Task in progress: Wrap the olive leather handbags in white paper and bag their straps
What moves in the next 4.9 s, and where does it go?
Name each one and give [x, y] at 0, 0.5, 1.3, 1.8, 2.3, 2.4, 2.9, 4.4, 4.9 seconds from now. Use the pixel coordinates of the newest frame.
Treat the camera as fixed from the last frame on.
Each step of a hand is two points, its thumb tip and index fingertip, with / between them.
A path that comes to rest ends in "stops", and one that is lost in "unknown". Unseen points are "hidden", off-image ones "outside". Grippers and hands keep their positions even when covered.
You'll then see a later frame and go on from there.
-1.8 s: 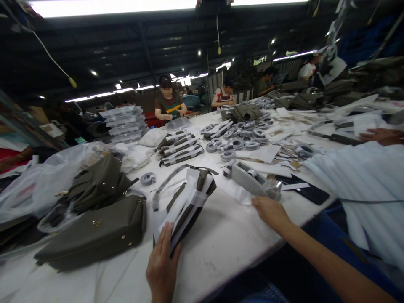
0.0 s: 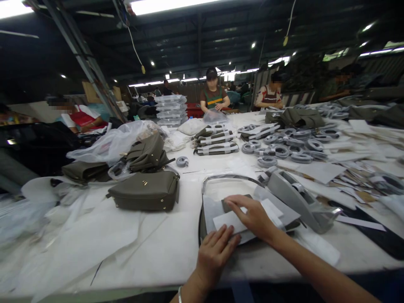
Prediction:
translucent white paper band: [242, 286] [230, 269] [222, 208] [226, 237] [232, 257] [230, 247] [231, 250] [231, 272] [232, 276]
left hand: [230, 245]/[240, 238] [234, 247]/[241, 242] [234, 247]/[241, 240] [231, 249]/[231, 238] [224, 248]/[232, 235] [222, 248]/[232, 234] [223, 247]/[233, 234] [221, 247]/[234, 233] [226, 252]/[233, 231]
right hand: [229, 206]/[224, 203] [209, 192]/[211, 194] [219, 208]/[219, 210] [236, 240]/[226, 239] [235, 244]/[229, 243] [233, 220]/[228, 214] [221, 210]/[219, 211] outside [237, 243]/[234, 243]

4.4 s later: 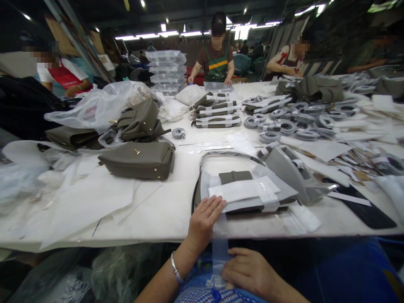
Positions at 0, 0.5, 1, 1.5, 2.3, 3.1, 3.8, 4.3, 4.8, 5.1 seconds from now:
translucent white paper band: [219, 231] [220, 234] [220, 236] [220, 238] [218, 202] [218, 193] stops
piece of clear tape: hidden hidden hidden hidden hidden hidden hidden [349, 180] [332, 190] [342, 204]
left hand: [212, 213]/[225, 201] [216, 217]/[225, 200] [213, 214]/[225, 204] [213, 214]/[224, 204] [212, 211]/[220, 204] [209, 211]/[220, 200] [205, 209]/[221, 199] stops
right hand: [228, 279]/[221, 271] [227, 210]/[225, 209] [240, 236]/[225, 229] [229, 252]/[218, 249] [228, 195]/[219, 195] [220, 181]/[220, 177] [306, 167]/[312, 174] [349, 169]/[345, 181] [330, 193]/[329, 199] [340, 203]/[340, 209]

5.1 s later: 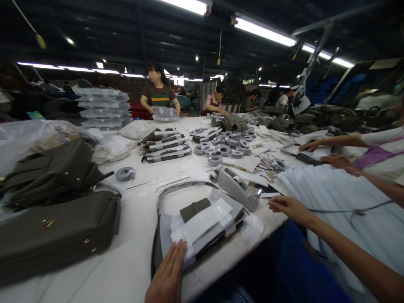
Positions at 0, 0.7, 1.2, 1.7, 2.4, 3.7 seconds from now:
olive handbag wrapped in white paper: [199, 226] [199, 230] [200, 228] [203, 226] [196, 230] [190, 220]
translucent white paper band: [181, 241] [183, 246] [184, 243] [182, 240] [183, 241] [158, 250]
piece of clear tape: [268, 204] [176, 237] [178, 237] [179, 234] [178, 233] hidden
left hand: [170, 267]/[184, 246] [172, 268]/[183, 245] [174, 266]/[183, 247] [171, 269]/[183, 246] [168, 267]/[183, 247] [148, 235]/[127, 223]
right hand: [266, 204]/[269, 207] [182, 236]/[182, 236] [181, 235]/[181, 233] [178, 227]/[178, 213] [169, 230]/[173, 220] [225, 195]/[224, 182]

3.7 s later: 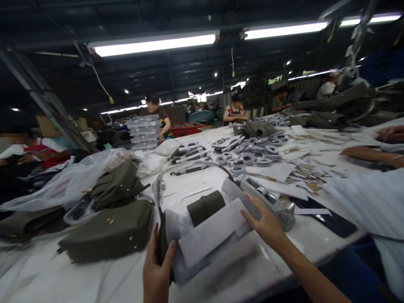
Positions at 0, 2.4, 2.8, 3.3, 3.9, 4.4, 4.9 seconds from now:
olive handbag wrapped in white paper: [208, 229] [209, 259] [209, 263] [214, 267] [222, 256] [222, 227] [219, 229]
white and brown cardboard strip: [312, 211] [312, 211] [312, 211] [312, 211] [312, 211] [304, 212] [304, 197]
left hand: [172, 238]/[157, 225] [215, 220]/[216, 214] [204, 212]/[208, 213] [213, 208]/[211, 197] [209, 206]/[208, 202] [199, 194]/[198, 187] [201, 203]/[201, 195]
right hand: [244, 206]/[245, 192] [216, 206]/[209, 205] [228, 207]/[225, 214] [216, 216]/[208, 203] [225, 219]/[222, 208] [314, 212]/[302, 207] [310, 206]/[309, 210]

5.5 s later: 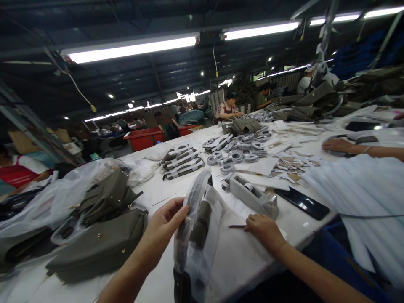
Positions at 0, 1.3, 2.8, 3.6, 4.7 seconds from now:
olive handbag wrapped in white paper: [199, 240] [190, 241] [189, 251] [187, 262] [199, 249]
white and brown cardboard strip: [239, 226] [208, 215] [180, 210] [170, 214] [180, 214]
left hand: [189, 204]/[194, 200] [188, 209]/[194, 204] [189, 214]/[195, 208] [188, 211]/[187, 201] [185, 222]/[188, 202]
right hand: [248, 223]/[251, 228] [220, 221]/[216, 219] [189, 212]/[192, 224] [195, 217]/[187, 202] [189, 211]/[195, 217]

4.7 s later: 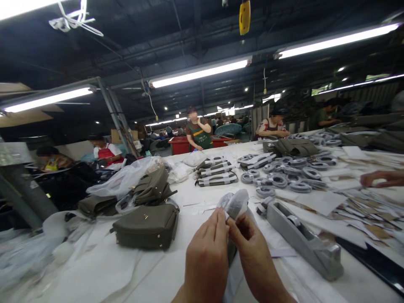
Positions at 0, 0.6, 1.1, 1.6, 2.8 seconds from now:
olive handbag wrapped in white paper: [234, 261] [226, 255] [234, 253] [233, 249] [228, 256]
left hand: [222, 229]/[226, 211] [224, 224]/[222, 211] [225, 221]/[219, 210] [222, 221]/[215, 209] [227, 222]/[223, 211]
right hand: [228, 220]/[232, 228] [223, 218]/[220, 218] [261, 219]/[255, 212] unknown

